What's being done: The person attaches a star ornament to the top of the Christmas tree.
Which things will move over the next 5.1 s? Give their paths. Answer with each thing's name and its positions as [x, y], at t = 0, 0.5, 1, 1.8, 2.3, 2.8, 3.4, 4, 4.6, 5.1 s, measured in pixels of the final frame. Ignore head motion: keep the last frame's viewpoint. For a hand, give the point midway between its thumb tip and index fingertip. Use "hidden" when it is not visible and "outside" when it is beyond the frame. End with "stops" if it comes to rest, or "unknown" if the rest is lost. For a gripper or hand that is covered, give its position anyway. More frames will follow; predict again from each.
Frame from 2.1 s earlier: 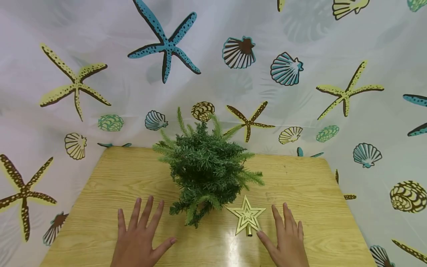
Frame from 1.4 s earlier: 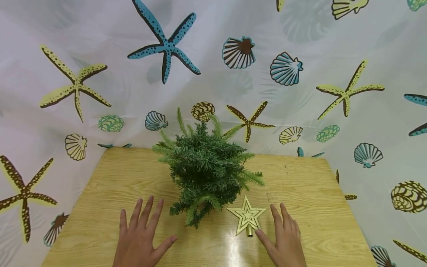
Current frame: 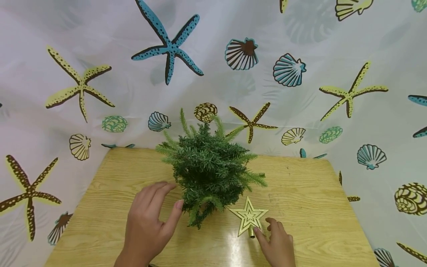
gold star tree topper: [250, 217] [250, 217] [250, 217] [249, 216] [249, 217] [250, 217] [251, 215] [270, 183] [278, 170] [284, 160]
left hand: [173, 186] [172, 176] [179, 155] [190, 132] [194, 142] [193, 148] [190, 145] stops
right hand: [244, 215] [242, 217] [242, 217] [241, 218] [241, 218] [240, 222] [243, 217] [259, 190] [266, 178] [271, 170]

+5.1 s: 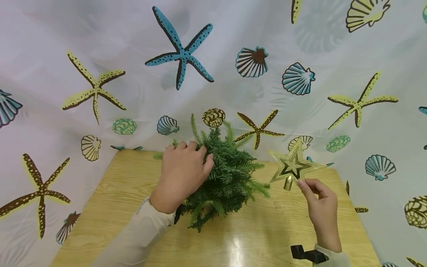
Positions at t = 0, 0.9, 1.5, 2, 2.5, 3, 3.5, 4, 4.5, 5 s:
gold star tree topper: [292, 166] [286, 141] [274, 130] [261, 124] [243, 118] [227, 115] [214, 115] [211, 117] [210, 119] [210, 121]
right hand: [279, 177] [272, 156] [263, 147] [252, 141] [235, 137] [219, 136] [209, 135] [207, 137] stops

